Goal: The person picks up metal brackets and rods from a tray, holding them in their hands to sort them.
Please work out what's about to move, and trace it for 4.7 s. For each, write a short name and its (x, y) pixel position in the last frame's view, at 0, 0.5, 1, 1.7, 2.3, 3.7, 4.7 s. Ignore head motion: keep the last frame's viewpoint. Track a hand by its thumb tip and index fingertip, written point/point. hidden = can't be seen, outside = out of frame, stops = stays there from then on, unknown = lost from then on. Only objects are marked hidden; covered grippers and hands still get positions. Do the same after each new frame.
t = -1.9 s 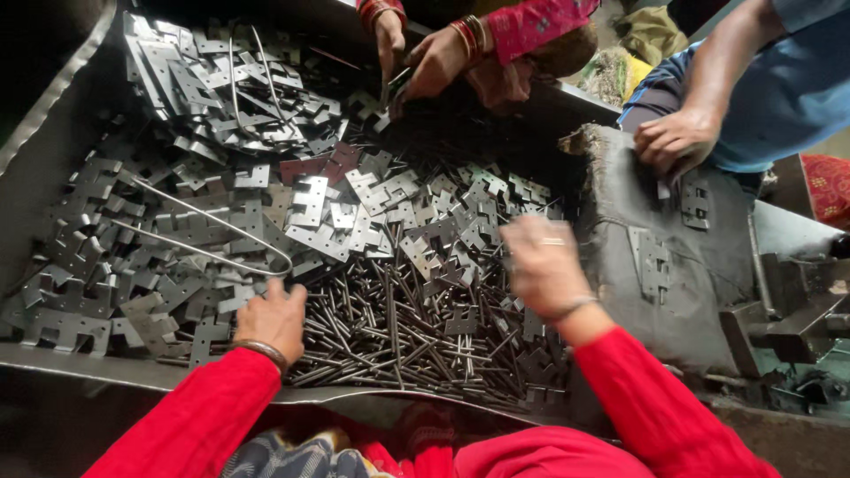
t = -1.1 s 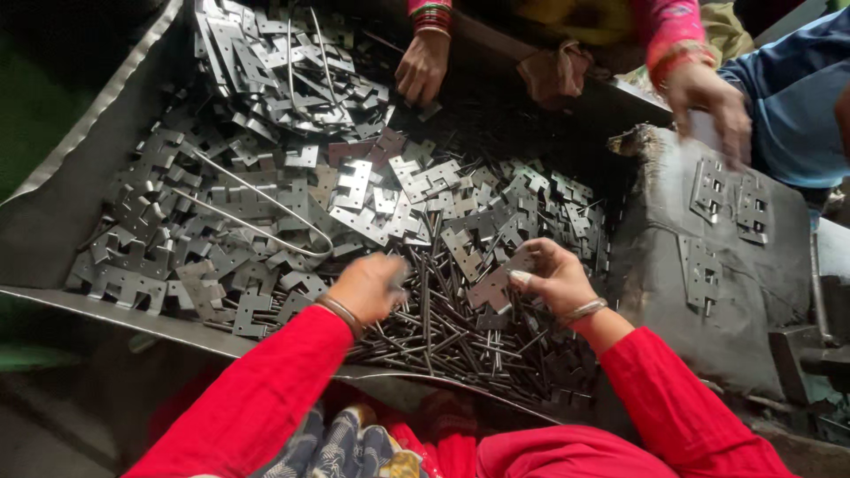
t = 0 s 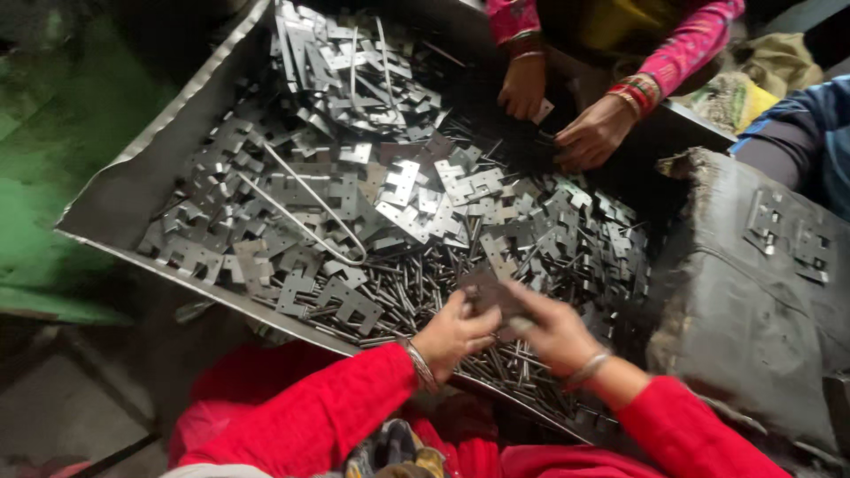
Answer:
notched steel hinge bracket: (478, 291) (597, 298) (763, 308) (763, 308) hidden hidden hidden
notched steel hinge bracket: (498, 303) (638, 306) (781, 310) (781, 310) hidden hidden hidden
notched steel hinge bracket: hidden hidden (445, 221) (509, 338) (479, 290) (761, 311) (761, 311)
notched steel hinge bracket: hidden hidden hidden (558, 308) (501, 303) (779, 311) (779, 311)
dull steel hinge bracket: hidden hidden hidden hidden hidden (406, 234) (476, 282)
dull steel hinge bracket: hidden hidden hidden hidden hidden (513, 234) (498, 294)
left hand: (473, 295)/(482, 288) (363, 309)/(366, 306) (412, 231)/(407, 190) (481, 343)/(487, 334) (478, 275)/(498, 274) (430, 255)/(436, 216) (479, 267)/(506, 280)
right hand: (512, 325)/(505, 282) (763, 314)/(783, 285) (521, 323)/(513, 286) (557, 327)/(550, 299) (519, 321)/(516, 284) (499, 283)/(507, 236) (500, 316)/(501, 263)

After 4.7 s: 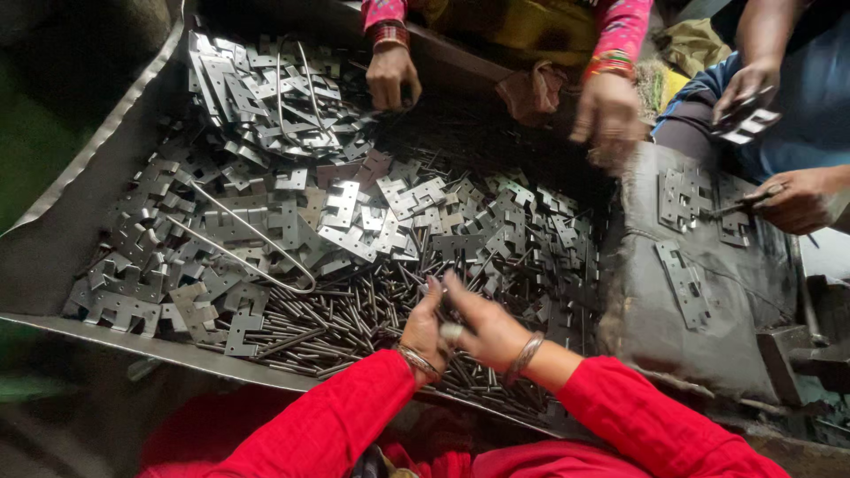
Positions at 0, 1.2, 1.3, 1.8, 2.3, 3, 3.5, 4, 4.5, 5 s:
dull steel hinge bracket: (433, 295) (724, 315) (724, 315) (724, 315) (724, 315) hidden hidden hidden hidden hidden
dull steel hinge bracket: (449, 305) (740, 313) (740, 313) (740, 313) (740, 313) hidden hidden hidden hidden hidden
notched steel hinge bracket: hidden (420, 307) (418, 324) (414, 278) (407, 301) (444, 295) hidden hidden hidden hidden
reddish hinge bracket: hidden hidden hidden (498, 264) (524, 306) (461, 316) hidden hidden hidden hidden
left hand: (433, 280)/(462, 289) (413, 306)/(406, 309) (404, 296)/(416, 310) (401, 275)/(411, 261) (399, 294)/(399, 293) (452, 284)/(470, 289) (354, 269)/(352, 240) (380, 298)/(387, 292) (327, 314)/(338, 273) (314, 319)/(322, 308)
right hand: (461, 325)/(455, 273) (471, 266)/(453, 235) (464, 264)/(448, 231) (502, 281)/(502, 268) (519, 308)/(514, 290) (470, 329)/(466, 277) (709, 280)/(726, 249) (643, 292)/(663, 271) (637, 257)/(662, 255) (644, 288)/(684, 282)

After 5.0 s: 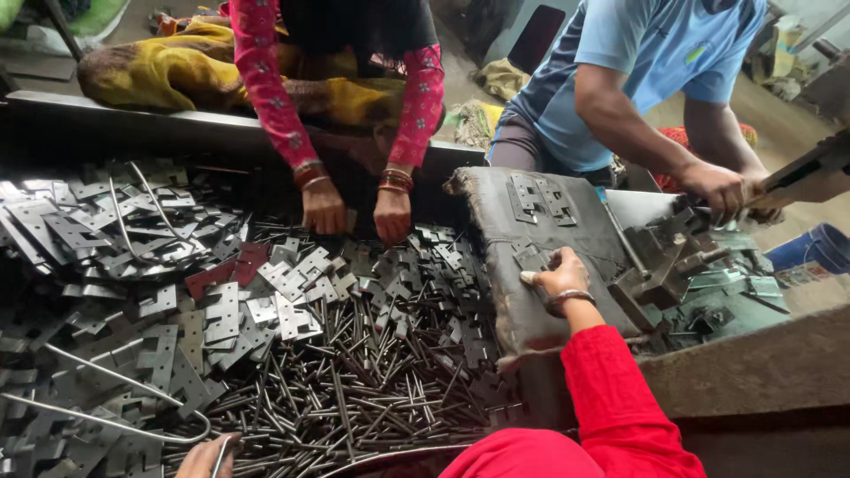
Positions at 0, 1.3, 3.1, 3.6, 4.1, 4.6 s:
shiny steel hinge bracket: hidden hidden (393, 350) (424, 346) (355, 356) (403, 342)
shiny steel hinge bracket: hidden hidden hidden (311, 416) (340, 392) (393, 350)
left hand: (233, 441)/(238, 425) (264, 441)/(269, 424) (295, 453)/(300, 424) (323, 421)/(317, 397) (308, 359)/(335, 350) (254, 364)/(237, 330)
right hand: (526, 276)/(553, 259) (578, 271)/(601, 254) (406, 368)/(391, 344) (437, 366)/(428, 345) (387, 367)/(370, 332) (421, 347)/(402, 324)

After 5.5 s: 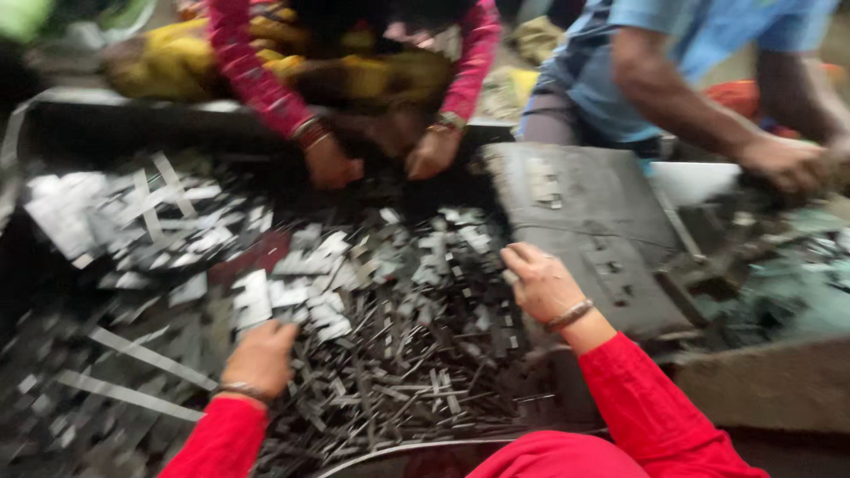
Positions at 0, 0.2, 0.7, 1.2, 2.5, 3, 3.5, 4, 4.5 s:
notched steel hinge bracket: hidden hidden (224, 383) (318, 405) (304, 422) (299, 425) (243, 423) (366, 357) (581, 245)
dark steel hinge bracket: hidden hidden hidden hidden hidden (401, 263) (432, 323) (380, 354) (592, 239)
left hand: (281, 355)/(295, 331) (301, 368)/(314, 356) (242, 389)/(222, 341) (302, 414)/(303, 404) (299, 434)/(302, 411) (296, 430)/(298, 408) (238, 392)/(252, 391) (333, 333)/(369, 322) (378, 343)/(390, 297)
right hand: (512, 279)/(505, 256) (423, 308)/(410, 295) (342, 343)/(322, 318) (359, 321)/(355, 312) (398, 302)/(398, 292) (420, 293)/(420, 273) (444, 327)/(433, 297) (402, 378)/(385, 348) (594, 252)/(591, 224)

